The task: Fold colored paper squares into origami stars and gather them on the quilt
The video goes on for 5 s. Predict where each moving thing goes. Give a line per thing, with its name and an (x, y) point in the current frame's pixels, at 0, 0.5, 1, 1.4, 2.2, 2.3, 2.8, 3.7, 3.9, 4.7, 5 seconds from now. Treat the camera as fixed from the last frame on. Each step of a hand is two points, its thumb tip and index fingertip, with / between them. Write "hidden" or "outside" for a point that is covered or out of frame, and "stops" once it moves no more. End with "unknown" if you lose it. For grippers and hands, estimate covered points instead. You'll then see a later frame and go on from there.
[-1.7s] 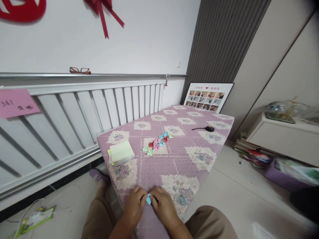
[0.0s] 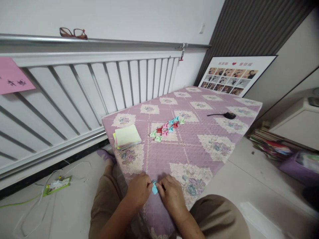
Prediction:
left hand: (150, 183)/(149, 186) (151, 182)/(149, 184) (151, 182)/(150, 182) (153, 184)/(154, 187) (151, 189)/(155, 186) (151, 189)/(154, 186) (152, 192)/(154, 187) (151, 189)/(152, 191) (151, 188)/(152, 191) (151, 188)/(151, 191) (150, 193)/(153, 190)
right hand: (158, 182)/(161, 188) (158, 181)/(161, 187) (158, 181)/(160, 183) (157, 178)/(159, 180) (157, 194)/(154, 186) (156, 195)/(153, 186) (156, 194)/(153, 186) (159, 190)/(158, 192) (158, 189)/(158, 193) (159, 188)/(157, 192) (160, 193)/(155, 190)

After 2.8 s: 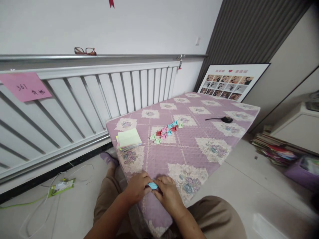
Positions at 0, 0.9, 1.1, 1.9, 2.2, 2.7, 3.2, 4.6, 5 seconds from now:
left hand: (151, 189)/(153, 184) (150, 186)/(151, 189) (150, 186)/(151, 188) (150, 186)/(150, 189) (149, 190)/(152, 187) (149, 195)/(154, 188) (148, 193)/(154, 187) (151, 183)/(153, 185) (150, 181)/(152, 184)
right hand: (154, 191)/(152, 183) (157, 186)/(156, 189) (156, 186)/(156, 189) (157, 186)/(156, 189) (158, 190)/(154, 188) (160, 194)/(153, 186) (159, 191)/(154, 186) (157, 184)/(155, 185) (158, 182)/(157, 186)

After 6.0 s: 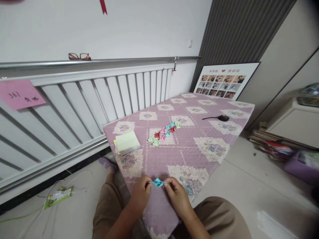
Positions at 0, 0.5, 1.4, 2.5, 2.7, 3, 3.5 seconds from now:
blue origami star: (158, 183) (154, 184) (151, 185) (170, 164) (174, 157) stops
left hand: (149, 185)/(152, 185) (148, 188)/(152, 185) (147, 186)/(151, 185) (163, 166)/(165, 167) (168, 160)/(170, 160) (161, 161)/(163, 158) (156, 157)/(156, 153)
right hand: (165, 182)/(164, 185) (161, 186)/(159, 184) (156, 182)/(152, 182) (186, 161)/(183, 161) (187, 162)/(184, 162) (187, 162)/(183, 162) (183, 161)/(180, 162)

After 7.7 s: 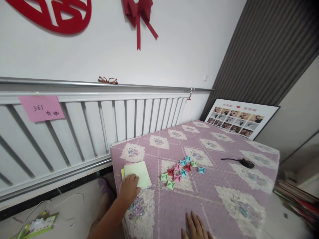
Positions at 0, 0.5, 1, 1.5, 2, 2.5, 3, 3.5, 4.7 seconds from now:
light green paper square: (138, 175) (138, 174) (137, 174) (132, 171) (139, 176) (135, 167) (138, 173) (137, 170) outside
pink paper square: hidden hidden (130, 164) (147, 172) (168, 191) (149, 171) (138, 164) (141, 177) (141, 177)
left hand: (138, 187)/(139, 178) (138, 186)/(138, 178) (136, 177)/(137, 177) (138, 174)/(140, 177) (155, 189)/(153, 187) (136, 171)/(135, 171) (134, 180)/(135, 180) (134, 178)/(136, 178) outside

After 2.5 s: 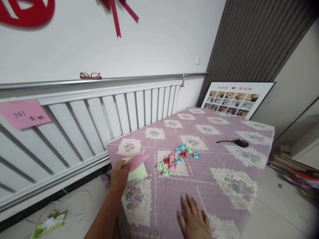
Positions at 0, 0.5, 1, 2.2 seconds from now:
light green paper square: (128, 161) (133, 166) (132, 164) (164, 234)
pink paper square: (137, 162) (130, 157) (133, 170) (133, 170)
left hand: (128, 164)/(128, 164) (130, 173)/(131, 173) (129, 170)/(132, 171) outside/(155, 236)
right hand: (180, 212)/(182, 198) (180, 212)/(182, 198) (180, 211)/(182, 197) outside/(175, 237)

